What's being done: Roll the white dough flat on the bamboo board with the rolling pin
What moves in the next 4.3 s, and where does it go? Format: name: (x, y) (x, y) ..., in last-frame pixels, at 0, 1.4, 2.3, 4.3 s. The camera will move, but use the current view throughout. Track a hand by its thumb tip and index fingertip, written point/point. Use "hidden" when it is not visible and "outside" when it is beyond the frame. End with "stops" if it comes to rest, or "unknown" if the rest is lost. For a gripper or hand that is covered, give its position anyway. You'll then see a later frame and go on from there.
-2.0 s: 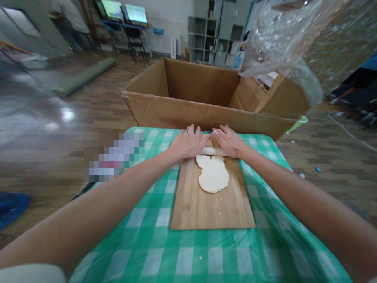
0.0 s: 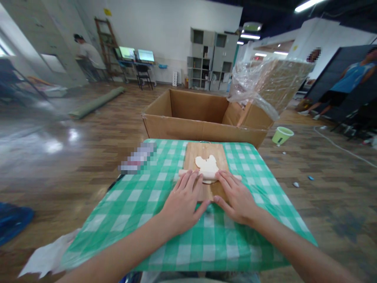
wooden rolling pin: (209, 177) (238, 150) (224, 148) (208, 165)
white dough: (207, 167) (204, 151) (209, 172) (209, 174)
left hand: (209, 201)/(205, 177) (200, 145)/(202, 148) (204, 183)/(203, 169) (207, 153)/(204, 149)
right hand: (214, 199)/(215, 175) (237, 152)/(237, 159) (228, 161)/(228, 162) unknown

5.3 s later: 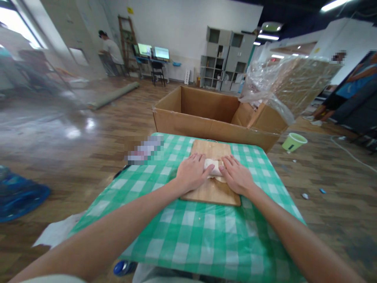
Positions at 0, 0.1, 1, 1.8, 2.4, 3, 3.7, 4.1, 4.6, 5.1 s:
wooden rolling pin: (213, 170) (213, 167) (209, 162) (210, 166) (211, 167) (210, 162) (209, 164) (208, 165) (207, 158) (208, 164)
white dough: (214, 169) (214, 172) (211, 173) (207, 171) (211, 171) (212, 174) (205, 168) (206, 169) (212, 172) (209, 169)
left hand: (213, 166)/(207, 159) (213, 161)/(207, 157) (208, 155)/(209, 151) (210, 149)/(212, 147) (209, 163)/(210, 158) (210, 152)/(211, 147) (205, 153)/(208, 148) (203, 161)/(201, 151) (205, 147)/(202, 142) (206, 161)/(201, 150)
right hand: (220, 168)/(220, 161) (219, 163)/(218, 160) (214, 160)/(218, 158) (209, 172)/(215, 158) (215, 169)/(219, 158) (215, 157)/(215, 155) (204, 172)/(213, 155) (207, 171)/(210, 156) (211, 151)/(208, 148) (210, 161)/(213, 151)

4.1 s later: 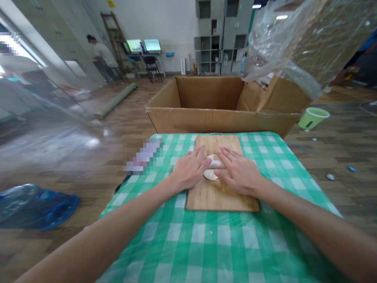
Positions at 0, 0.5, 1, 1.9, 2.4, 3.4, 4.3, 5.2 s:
wooden rolling pin: (215, 164) (213, 154) (215, 163) (212, 153) (212, 151) (214, 164) (211, 157) (213, 161)
white dough: (213, 168) (220, 170) (216, 169) (221, 169) (221, 168) (214, 163) (222, 167) (219, 167)
left hand: (208, 160)/(205, 148) (208, 143)/(205, 137) (211, 160)/(204, 147) (205, 144)/(207, 140) (206, 141)/(208, 136) (212, 167)/(207, 151) (212, 157)/(203, 145) (215, 167)/(205, 150)
right hand: (214, 172)/(216, 153) (216, 146)/(212, 142) (216, 160)/(219, 146) (212, 142)/(215, 134) (212, 139)/(215, 130) (216, 172)/(218, 149) (212, 144)/(209, 141) (218, 158)/(214, 145)

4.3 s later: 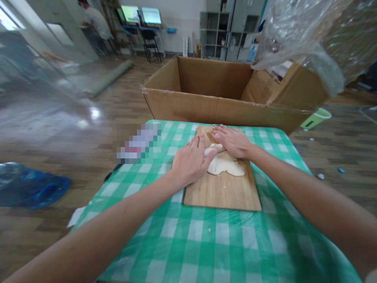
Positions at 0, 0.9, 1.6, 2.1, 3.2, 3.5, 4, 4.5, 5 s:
wooden rolling pin: (213, 150) (214, 155) (210, 146) (215, 160) (208, 145) (208, 154) (210, 145) stops
white dough: (223, 162) (220, 162) (219, 163) (214, 162) (218, 163) (212, 162) (221, 162) stops
left hand: (214, 151)/(204, 136) (217, 161)/(207, 142) (206, 137)/(206, 130) (207, 167)/(202, 148) (202, 139)/(200, 130) (204, 163)/(198, 144) (207, 150)/(199, 135) (208, 147)/(201, 134) (205, 149)/(200, 140)
right hand: (215, 136)/(210, 133) (220, 152)/(216, 137) (211, 143)/(214, 130) (209, 188)/(212, 154) (205, 146)/(207, 136) (206, 168)/(209, 144) (218, 134)/(216, 130) (216, 134)/(216, 128) (221, 143)/(222, 143)

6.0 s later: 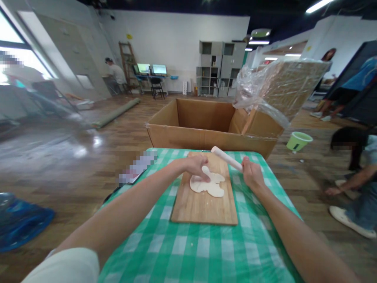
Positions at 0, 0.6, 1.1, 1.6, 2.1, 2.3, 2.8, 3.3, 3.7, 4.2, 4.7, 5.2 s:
wooden rolling pin: (233, 162) (228, 167) (202, 177) (200, 167) (196, 173) (197, 176) (197, 173) (199, 167) (203, 163) (206, 161) (203, 162) (223, 156)
white dough: (207, 182) (198, 181) (199, 183) (197, 182) (197, 186) (199, 183) (197, 186) (197, 184) (198, 181) (198, 180) (203, 181) (199, 175)
left hand: (208, 182)/(207, 169) (190, 172)/(186, 177) (196, 168)/(195, 165) (195, 156)/(196, 153) (195, 169)/(194, 162) (195, 175)/(191, 164) (196, 165)/(195, 159) (196, 162)/(199, 153) (198, 152)/(200, 148) (198, 147)/(200, 144) (202, 178)/(200, 171) (195, 188)/(199, 183)
right hand: (245, 158)/(242, 174) (239, 162)/(238, 175) (207, 166)/(214, 173) unknown

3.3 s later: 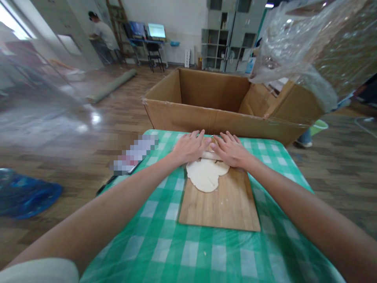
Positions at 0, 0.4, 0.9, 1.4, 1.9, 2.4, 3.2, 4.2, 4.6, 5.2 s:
wooden rolling pin: (209, 155) (212, 149) (216, 147) (213, 150) (240, 144) (224, 161) (220, 171) (220, 173) (221, 180) (220, 171)
white dough: (206, 174) (206, 170) (206, 169) (212, 171) (206, 163) (214, 177) (214, 181) (213, 182) (218, 178) (212, 183)
left hand: (204, 149)/(208, 138) (207, 137)/(209, 132) (206, 130)/(209, 127) (215, 171)/(213, 162) (205, 181)/(209, 174) (203, 196)/(213, 186) (217, 166)/(213, 157) (220, 169)/(213, 156) (222, 183)/(212, 160) (220, 165)/(214, 155)
right hand: (212, 146)/(215, 137) (217, 138)/(216, 134) (222, 127)/(223, 134) (208, 153)/(217, 153) (233, 140)/(238, 152) (226, 168)/(236, 167) (225, 166)/(231, 161) (223, 171)/(223, 156) (225, 188)/(229, 162) (222, 167)/(224, 150)

